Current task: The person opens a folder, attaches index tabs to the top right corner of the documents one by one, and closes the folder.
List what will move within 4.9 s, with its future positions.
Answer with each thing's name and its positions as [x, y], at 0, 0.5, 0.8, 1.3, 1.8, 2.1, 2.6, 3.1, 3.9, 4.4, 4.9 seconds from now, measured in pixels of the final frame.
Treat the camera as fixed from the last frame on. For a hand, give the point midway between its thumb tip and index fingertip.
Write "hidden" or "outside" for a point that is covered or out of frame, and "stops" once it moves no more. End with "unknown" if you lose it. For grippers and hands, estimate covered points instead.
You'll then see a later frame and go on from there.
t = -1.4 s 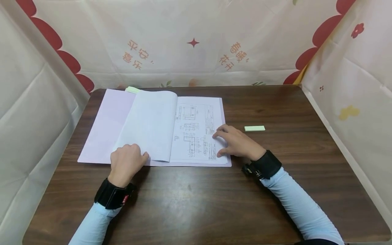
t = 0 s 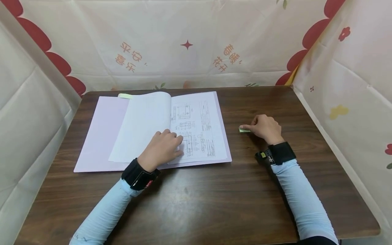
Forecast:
pale green index tab: hidden hidden hidden [251, 128] [252, 128] [258, 126] [274, 122] [269, 121] [223, 108] [216, 101] [214, 100]
left hand: [187, 148] [188, 147] [197, 145] [249, 139] [250, 139] [249, 142] [251, 142] [252, 139] [212, 144] stops
right hand: [254, 127] [256, 126] [260, 122] [260, 125] [257, 127] [261, 127] [275, 125] [270, 121] [226, 105] [217, 97] [216, 98]

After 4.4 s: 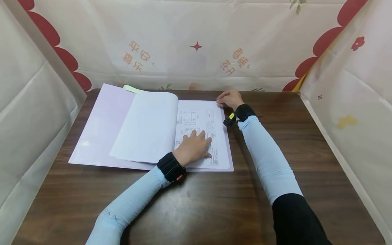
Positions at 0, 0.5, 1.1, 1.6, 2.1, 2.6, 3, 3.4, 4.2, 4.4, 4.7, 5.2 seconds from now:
white sheet with technical drawing: [201, 131] [201, 131] [201, 131] [201, 131] [201, 131] [201, 131] [201, 131] [198, 132] [195, 126] [174, 117] [150, 127] [148, 128]
pale green index tab: [222, 103] [220, 103] [219, 102] [220, 103] [222, 102] [224, 104] [224, 104] [224, 104] [216, 95] [183, 65] [134, 87] [135, 93]
left hand: [217, 148] [217, 148] [216, 148] [216, 149] [217, 149] [216, 148] [216, 148] [211, 153] [181, 156] [165, 158] [150, 166] [153, 166]
right hand: [223, 100] [222, 101] [223, 101] [225, 101] [229, 101] [223, 136] [226, 152] [225, 152] stops

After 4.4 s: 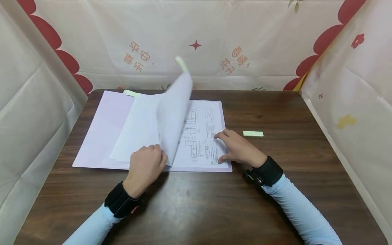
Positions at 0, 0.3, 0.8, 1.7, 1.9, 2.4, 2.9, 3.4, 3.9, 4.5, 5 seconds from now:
white sheet with technical drawing: [173, 116] [150, 127] stops
pale green index tab: [181, 64] [133, 86] [132, 91] stops
pale green index tab: hidden hidden hidden hidden hidden hidden hidden [250, 132] [258, 128] [270, 127] [272, 125]
left hand: [164, 157] [150, 165] [153, 165] [205, 160] [205, 160] [205, 159] [206, 158] [247, 147] [258, 147] [259, 147] [264, 144]
right hand: [223, 150] [223, 149] [223, 149] [259, 129] [259, 134] [262, 132] [264, 128] [260, 132] [260, 130] [270, 130] [274, 125]

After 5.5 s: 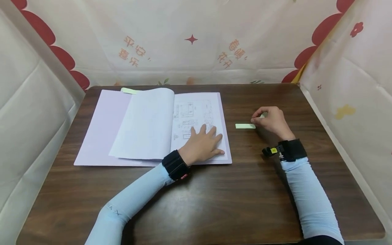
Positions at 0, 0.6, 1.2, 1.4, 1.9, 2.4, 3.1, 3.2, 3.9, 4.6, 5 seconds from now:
purple folder: [159, 127] [159, 127] [159, 127] [159, 127] [159, 127] [159, 127] [159, 127] [159, 127] [159, 127] [159, 124] [179, 124]
white sheet with technical drawing: [146, 122] [146, 122] [146, 122] [146, 122] [146, 122] [146, 122] [146, 122] [146, 122] [146, 122] [147, 121] [166, 111]
pale green index tab: [129, 91] [129, 91] [129, 91] [129, 91] [129, 91] [129, 91] [129, 91] [129, 91] [129, 91] [129, 78] [153, 60]
pale green index tab: [260, 117] [221, 99] [218, 98] [218, 98] [219, 98] [220, 98] [223, 98] stops
right hand: [259, 119] [223, 97] [220, 96] [220, 96] [224, 97] [225, 97] [227, 119] [227, 124] [225, 137] stops

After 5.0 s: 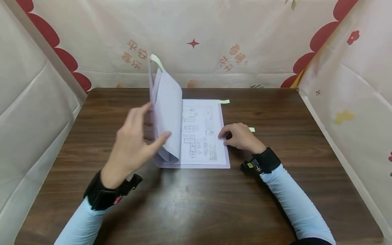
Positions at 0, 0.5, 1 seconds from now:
purple folder: [181, 126] [199, 123] [199, 131]
left hand: [166, 120] [197, 148] [196, 157]
right hand: [228, 140] [256, 127] [254, 122]

